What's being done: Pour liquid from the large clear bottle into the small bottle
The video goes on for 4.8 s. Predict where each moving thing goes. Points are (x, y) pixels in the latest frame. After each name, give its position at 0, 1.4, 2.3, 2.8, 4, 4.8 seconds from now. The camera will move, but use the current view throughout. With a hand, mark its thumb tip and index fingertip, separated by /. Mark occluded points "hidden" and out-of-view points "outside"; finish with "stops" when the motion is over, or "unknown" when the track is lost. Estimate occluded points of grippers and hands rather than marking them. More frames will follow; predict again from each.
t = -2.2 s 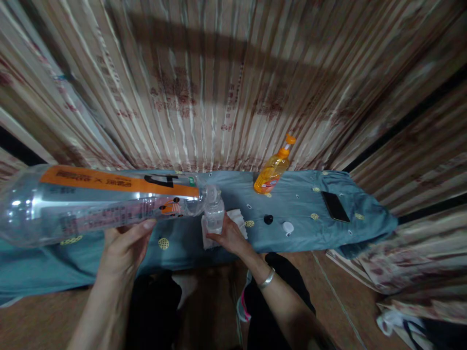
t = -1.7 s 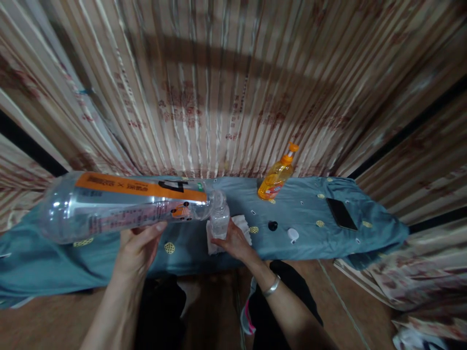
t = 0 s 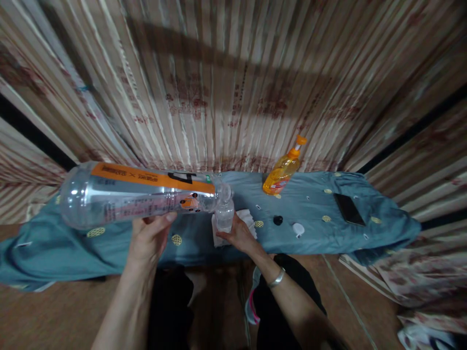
large clear bottle with orange label: (140, 193) (132, 194) (138, 197) (149, 191) (139, 197) (137, 193)
left hand: (178, 211)/(161, 187) (178, 210)/(158, 185) (172, 211)/(158, 192) (173, 207)/(161, 205) (172, 207)/(164, 208) (180, 210)/(172, 200)

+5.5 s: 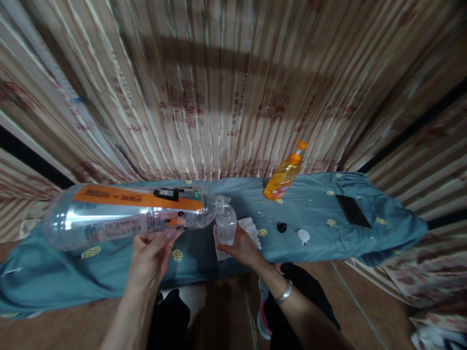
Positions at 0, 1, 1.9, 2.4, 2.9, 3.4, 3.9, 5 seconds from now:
left hand: (178, 227)/(163, 234) (177, 227)/(165, 237) (181, 225)/(171, 219) (183, 224)/(175, 218) (183, 224)/(172, 218) (184, 223)/(173, 215) (187, 223)/(170, 212) (186, 226)/(174, 220)

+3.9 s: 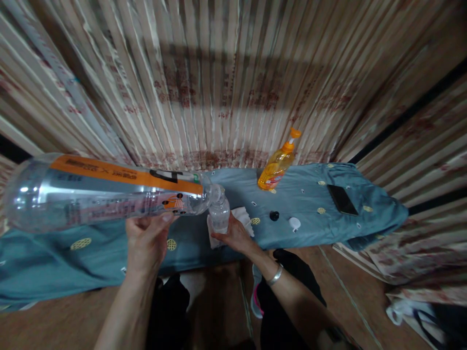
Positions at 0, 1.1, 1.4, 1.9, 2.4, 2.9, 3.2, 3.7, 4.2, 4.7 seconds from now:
left hand: (177, 210)/(160, 200) (177, 213)/(165, 207) (177, 212)/(164, 207) (176, 212)/(160, 198) (178, 211)/(160, 195) (181, 212)/(161, 197) (180, 213)/(161, 199) (182, 212)/(161, 192) (182, 213)/(162, 193) (179, 211)/(167, 207)

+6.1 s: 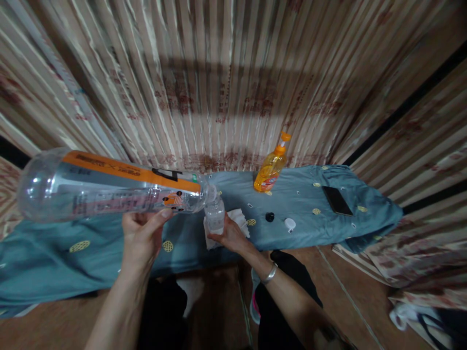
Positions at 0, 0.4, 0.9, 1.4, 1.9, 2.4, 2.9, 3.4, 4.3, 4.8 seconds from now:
large clear bottle with orange label: (114, 188) (114, 188) (114, 188) (114, 186) (113, 185) (118, 188) (121, 187) (124, 187) stops

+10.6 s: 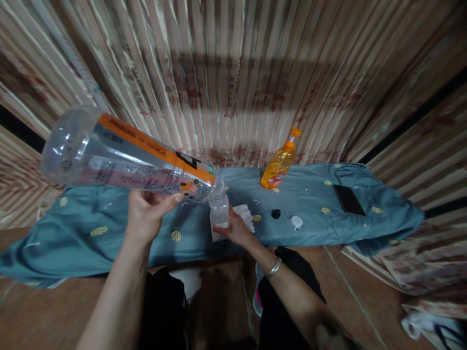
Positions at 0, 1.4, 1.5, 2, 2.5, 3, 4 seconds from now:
large clear bottle with orange label: (133, 158) (136, 157) (136, 157) (137, 155) (139, 154) (137, 151) (140, 146)
left hand: (182, 194)/(169, 188) (184, 193)/(171, 184) (185, 193)/(170, 183) (188, 196)/(170, 185) (191, 196)/(168, 184) (190, 194)/(171, 179) (193, 191)/(175, 177)

